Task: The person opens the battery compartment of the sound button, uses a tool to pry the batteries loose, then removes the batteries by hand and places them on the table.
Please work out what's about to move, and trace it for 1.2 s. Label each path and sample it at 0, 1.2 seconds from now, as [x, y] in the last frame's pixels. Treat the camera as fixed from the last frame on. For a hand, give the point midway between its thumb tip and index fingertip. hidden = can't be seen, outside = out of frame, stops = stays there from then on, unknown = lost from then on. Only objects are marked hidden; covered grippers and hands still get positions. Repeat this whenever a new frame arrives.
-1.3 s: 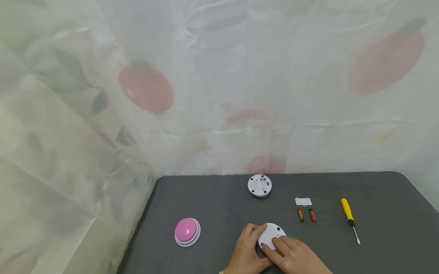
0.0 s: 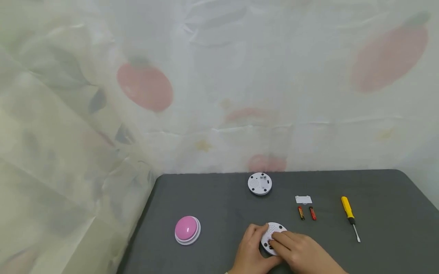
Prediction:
right hand: [270, 248] [316, 207]

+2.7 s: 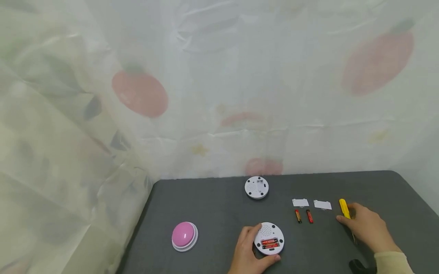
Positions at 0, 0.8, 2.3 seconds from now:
yellow-handled screwdriver: hidden [339, 200] [292, 226]

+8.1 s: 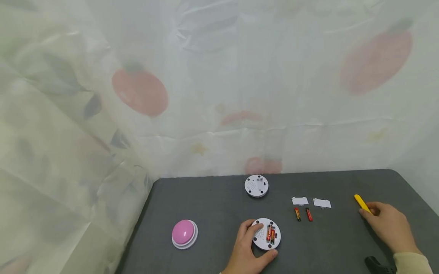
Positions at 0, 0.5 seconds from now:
right hand: [362, 211] [337, 201]

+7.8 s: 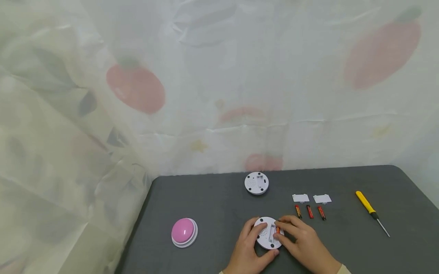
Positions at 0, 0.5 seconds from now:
red battery: [278, 230] [288, 221]
right hand: [270, 233] [281, 223]

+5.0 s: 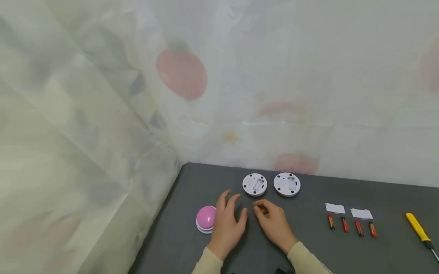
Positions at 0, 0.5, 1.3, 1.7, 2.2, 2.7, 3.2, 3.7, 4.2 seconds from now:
pink sound button: [207, 219] [208, 219] [208, 220] [217, 220] [246, 222] [281, 229] [287, 231] stops
left hand: [238, 203] [200, 221] [201, 222] [211, 223] [238, 226] [272, 232] [281, 234] stops
right hand: [248, 208] [209, 221] [207, 219] [216, 220] [245, 223] [279, 230] [286, 233] stops

